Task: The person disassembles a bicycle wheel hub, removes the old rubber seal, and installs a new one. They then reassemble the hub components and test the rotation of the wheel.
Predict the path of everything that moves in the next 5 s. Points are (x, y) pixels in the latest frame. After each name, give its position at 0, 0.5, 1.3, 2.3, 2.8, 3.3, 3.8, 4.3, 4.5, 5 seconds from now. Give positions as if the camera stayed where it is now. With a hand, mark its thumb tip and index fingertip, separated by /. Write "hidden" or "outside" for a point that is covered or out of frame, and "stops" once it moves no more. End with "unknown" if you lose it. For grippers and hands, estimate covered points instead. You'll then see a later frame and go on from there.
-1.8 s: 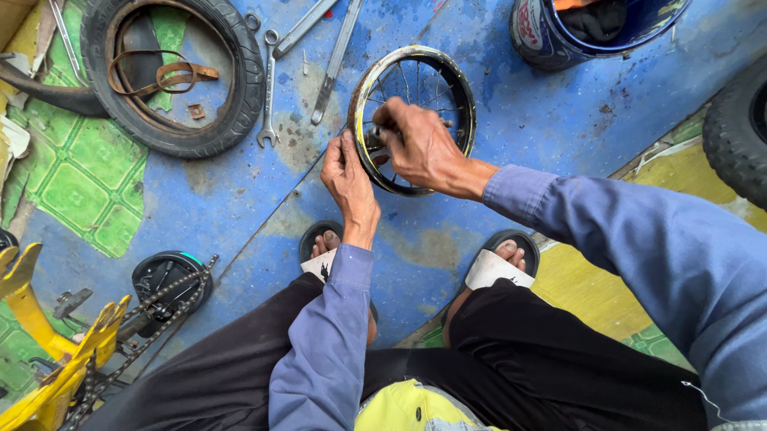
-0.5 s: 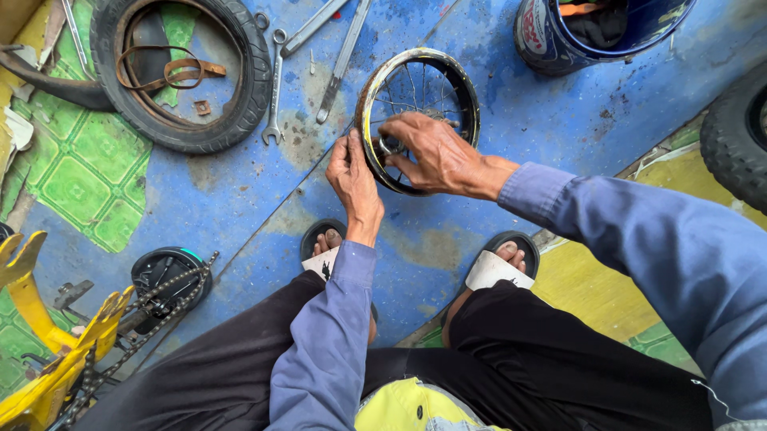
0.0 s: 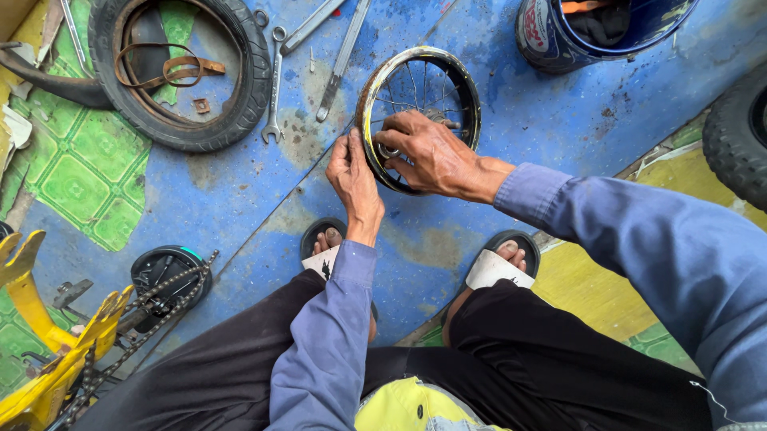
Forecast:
small spoked wheel with rusty yellow rim: (418, 120) (422, 123) (421, 117) (419, 120) (421, 121) (422, 119) (422, 116) (424, 118) (425, 114) (392, 118)
small silver metal hub ring: (387, 147) (387, 150) (395, 136) (393, 141) (395, 142) (397, 138) (394, 133) (397, 132) (413, 112) (446, 153)
left hand: (351, 130)/(367, 139) (357, 129)/(370, 137) (356, 119)/(371, 129) (355, 123)/(366, 133) (356, 123)/(368, 137) (356, 120)/(368, 132) (358, 120)/(369, 130) (361, 121)/(373, 130) (358, 111)/(376, 120) (349, 113)/(374, 123)
right hand: (382, 163)/(362, 132) (385, 163)/(371, 135) (389, 130)/(380, 119) (387, 135)/(380, 126) (388, 131)/(382, 126) (388, 132)/(380, 121) (394, 124)/(385, 110) (407, 124)/(394, 109) (427, 105)/(415, 80) (449, 151)/(445, 141)

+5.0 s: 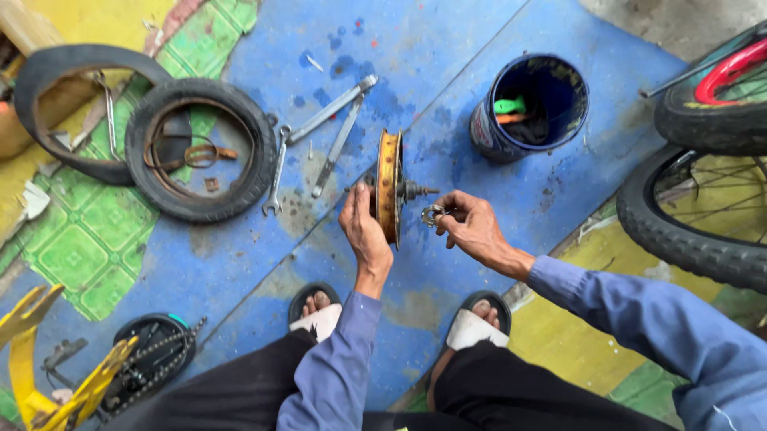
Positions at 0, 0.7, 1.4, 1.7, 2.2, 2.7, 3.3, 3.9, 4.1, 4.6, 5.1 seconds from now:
small spoked wheel with rusty yellow rim: (391, 189) (387, 201) (387, 208) (387, 208) (388, 207) (387, 205) (392, 216) (391, 215) (385, 213) (248, 77) outside
small silver metal hub ring: (433, 215) (435, 238) (441, 242) (441, 242) (440, 241) (443, 235) (445, 234) (446, 231) (448, 235) (425, 224) (425, 224)
left hand: (358, 186)/(377, 193) (363, 201)/(371, 224) (360, 208)/(371, 227) (363, 209)/(372, 230) (364, 209)/(373, 232) (362, 208)/(372, 230) (371, 227)/(383, 246) (369, 225)/(380, 246) (379, 213)/(385, 235) outside/(27, 127) unknown
right hand: (435, 214)/(431, 207) (426, 242)/(423, 238) (424, 252)/(424, 247) (425, 253)/(424, 248) (426, 249)/(425, 242) (430, 243)/(429, 235) (436, 241)/(434, 233) (433, 237)/(433, 226) (437, 243)/(433, 224) outside/(396, 46) outside

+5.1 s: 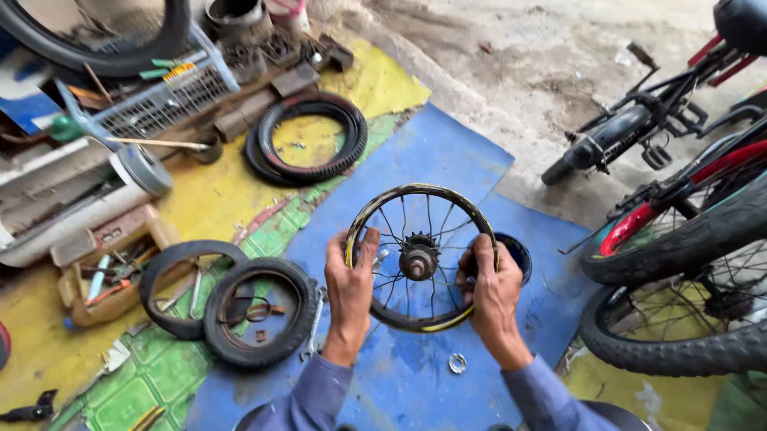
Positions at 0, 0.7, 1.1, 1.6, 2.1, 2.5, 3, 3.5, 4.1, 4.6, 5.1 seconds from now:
small spoked wheel with rusty yellow rim: (419, 257) (443, 254) (433, 251) (434, 256) (431, 256) (416, 249) (366, 268) (372, 286) (373, 281) (370, 280) (375, 283)
left hand: (369, 239)/(357, 238) (440, 262)/(432, 249) (426, 269)/(415, 246) (430, 271)/(422, 254) (425, 276)/(415, 259) (358, 242)/(351, 223) (334, 279)/(322, 244) (349, 293)/(337, 260) (367, 295)/(349, 259) (373, 297)/(345, 257) (367, 294)/(357, 262)
right hand: (484, 242)/(471, 259) (488, 244)/(484, 254) (473, 246)/(473, 252) (480, 245)/(475, 252) (480, 246)/(476, 255) (489, 215)/(476, 238) (448, 252)/(447, 232) (401, 299)/(413, 273) (408, 294)/(413, 269) (403, 297)/(399, 277) (405, 298)/(410, 263)

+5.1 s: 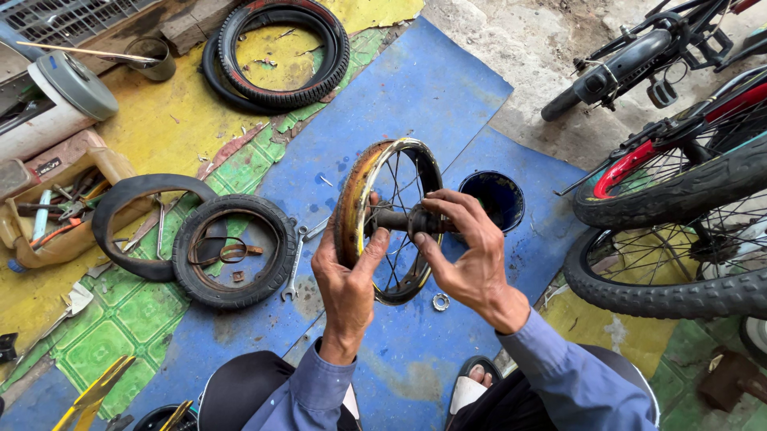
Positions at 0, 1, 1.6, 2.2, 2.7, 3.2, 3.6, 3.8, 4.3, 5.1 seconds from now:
small spoked wheel with rusty yellow rim: (389, 220) (402, 217) (388, 214) (396, 218) (393, 216) (391, 218) (398, 220) (410, 221) (396, 218) (397, 211)
left hand: (382, 231)/(369, 198) (360, 223)/(351, 189) (371, 229)/(350, 190) (394, 235)/(377, 204) (389, 230)/(375, 205) (392, 236)/(375, 210) (415, 258)/(378, 209) (431, 268)/(396, 216) (373, 236)/(382, 244) (375, 225)/(383, 236)
right hand: (419, 235)/(427, 199) (417, 243)/(435, 196) (438, 226)/(448, 200) (424, 236)/(436, 210) (424, 231)/(433, 207) (423, 232)/(432, 210) (425, 219)/(417, 222) (438, 217)/(430, 223) (421, 223)/(421, 224) (420, 218)/(424, 222)

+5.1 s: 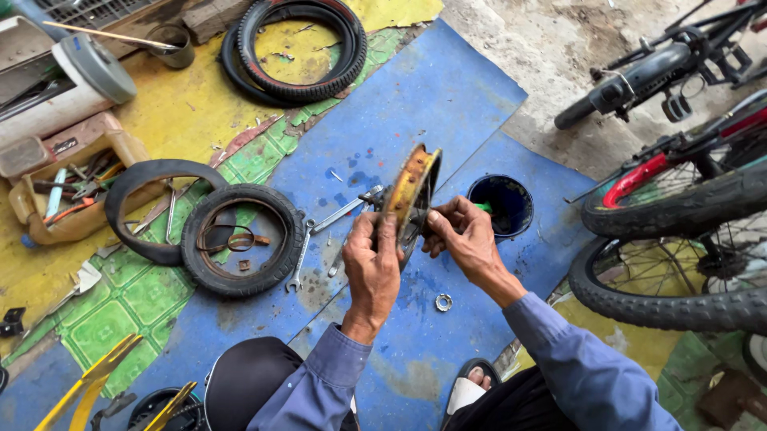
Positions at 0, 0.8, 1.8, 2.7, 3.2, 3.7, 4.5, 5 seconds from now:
small spoked wheel with rusty yellow rim: (410, 206) (416, 215) (414, 224) (429, 222) (423, 225) (427, 246) (447, 291) (411, 282)
left hand: (389, 218)/(395, 229) (381, 215)/(394, 229) (412, 230)/(395, 235) (440, 248)/(415, 255) (438, 251)/(413, 257) (413, 237)/(408, 248) (393, 246)/(404, 257) (387, 254)/(388, 269)
right hand: (431, 214)/(434, 218) (435, 219)/(444, 217) (429, 233)/(440, 206) (439, 224)/(439, 211) (435, 225)/(437, 213) (434, 237)/(429, 226) (437, 275)/(430, 264) (475, 298)/(475, 291)

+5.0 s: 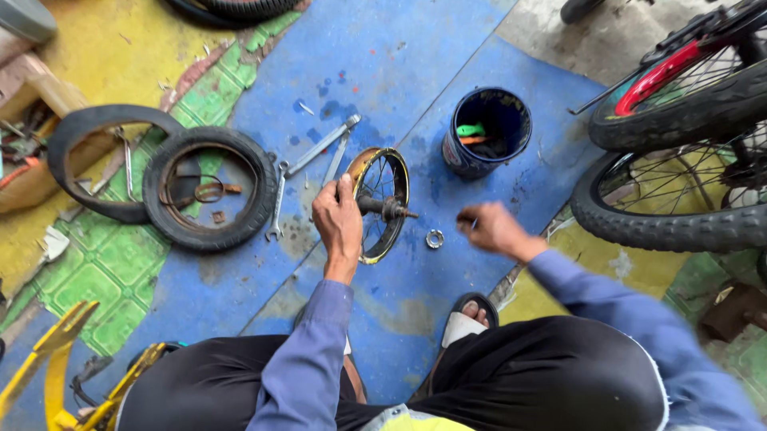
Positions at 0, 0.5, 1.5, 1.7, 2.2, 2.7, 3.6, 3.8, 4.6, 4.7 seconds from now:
small spoked wheel with rusty yellow rim: (376, 206) (390, 202) (360, 194) (367, 194) stops
small silver metal hub ring: (434, 238) (442, 226) (359, 167) (353, 171) (352, 172) (351, 173) (349, 173) (351, 174) stops
left hand: (344, 175)/(349, 194) (366, 178)/(367, 199) (327, 174)/(333, 183) (336, 174)/(339, 186) (338, 173)/(341, 187) stops
right hand: (454, 219)/(455, 212) (440, 237)/(443, 217) (360, 182)/(363, 173) (356, 187)/(361, 178) (356, 189)/(360, 178) (359, 190)/(359, 178) (353, 186)/(357, 177) (350, 188)/(356, 168) (360, 191)/(356, 169) (362, 193)/(355, 171)

